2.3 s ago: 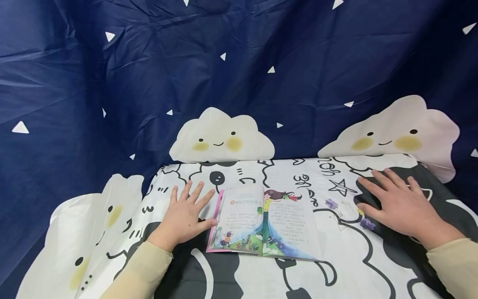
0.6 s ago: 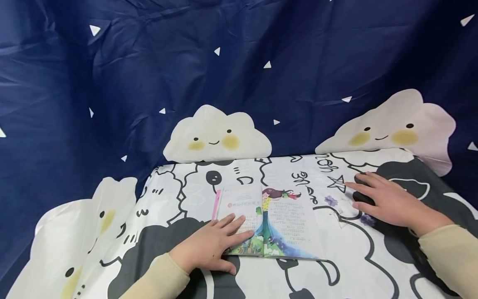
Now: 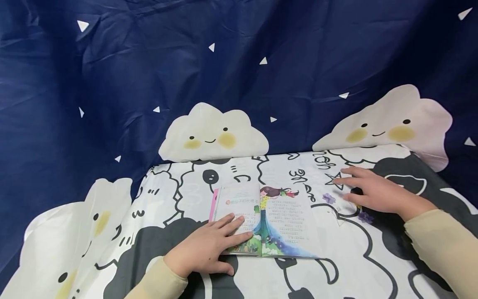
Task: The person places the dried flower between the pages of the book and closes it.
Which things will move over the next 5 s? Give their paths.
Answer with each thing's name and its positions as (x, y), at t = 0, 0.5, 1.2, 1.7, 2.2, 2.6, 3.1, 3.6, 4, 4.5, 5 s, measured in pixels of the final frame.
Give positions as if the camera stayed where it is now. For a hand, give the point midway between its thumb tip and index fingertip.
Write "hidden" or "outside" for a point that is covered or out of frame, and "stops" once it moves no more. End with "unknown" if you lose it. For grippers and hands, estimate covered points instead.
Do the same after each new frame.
purple dried flower: (329, 198) (329, 198) (329, 198) (329, 198) (329, 198) (330, 200) (330, 199) (321, 192) (307, 196) (285, 211) (283, 210)
right hand: (344, 191) (338, 191) (335, 192) (334, 193) (333, 194) (335, 194) (336, 193) (331, 187) (316, 191) (297, 206) (294, 204)

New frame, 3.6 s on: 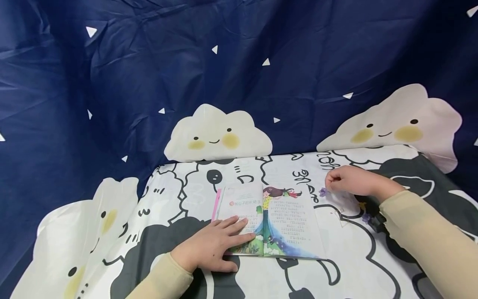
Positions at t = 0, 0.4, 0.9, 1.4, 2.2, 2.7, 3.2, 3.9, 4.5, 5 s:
purple dried flower: (324, 193) (309, 196) (288, 212) stops
right hand: (334, 188) (319, 192) (300, 207) (296, 205) (299, 200) (307, 195) (309, 193) (315, 191) (313, 189) (311, 187)

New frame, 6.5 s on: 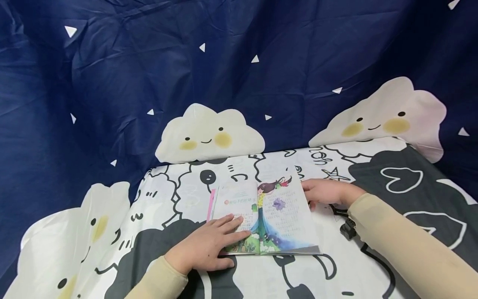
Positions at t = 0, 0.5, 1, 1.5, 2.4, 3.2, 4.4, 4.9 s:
left hand: (248, 247) (249, 247) (248, 247) (245, 245) (238, 225) (244, 239) (249, 243) (249, 243)

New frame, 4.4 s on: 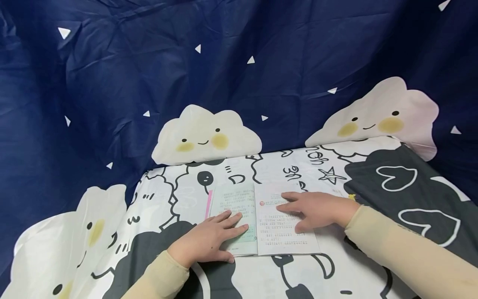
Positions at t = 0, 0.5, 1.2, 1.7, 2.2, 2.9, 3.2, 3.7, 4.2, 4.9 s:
yellow dried flower: (352, 197) (352, 197) (352, 197) (352, 197) (352, 197) (352, 197) (352, 198) (351, 195) (341, 194) (318, 190)
right hand: (291, 219) (305, 213) (329, 194) (348, 189) (358, 193) (361, 198) (362, 198) (359, 195) (350, 193) (328, 188)

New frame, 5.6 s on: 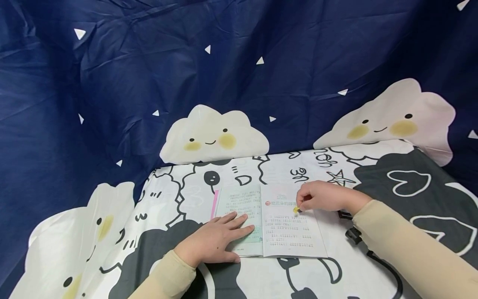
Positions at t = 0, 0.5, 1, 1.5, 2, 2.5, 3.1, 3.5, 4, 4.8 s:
right hand: (307, 207) (301, 211) (300, 209) (306, 203) (314, 201) stops

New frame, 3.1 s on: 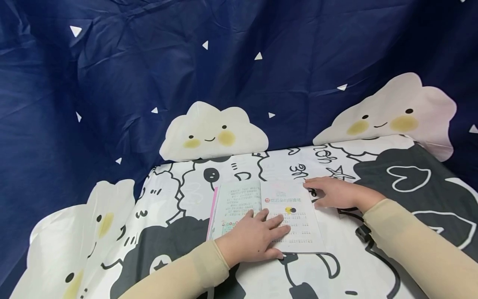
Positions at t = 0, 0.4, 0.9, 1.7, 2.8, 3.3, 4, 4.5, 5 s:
left hand: (293, 241) (293, 241) (293, 238) (288, 234) (280, 227) (263, 224) (237, 218) (217, 212) (248, 228)

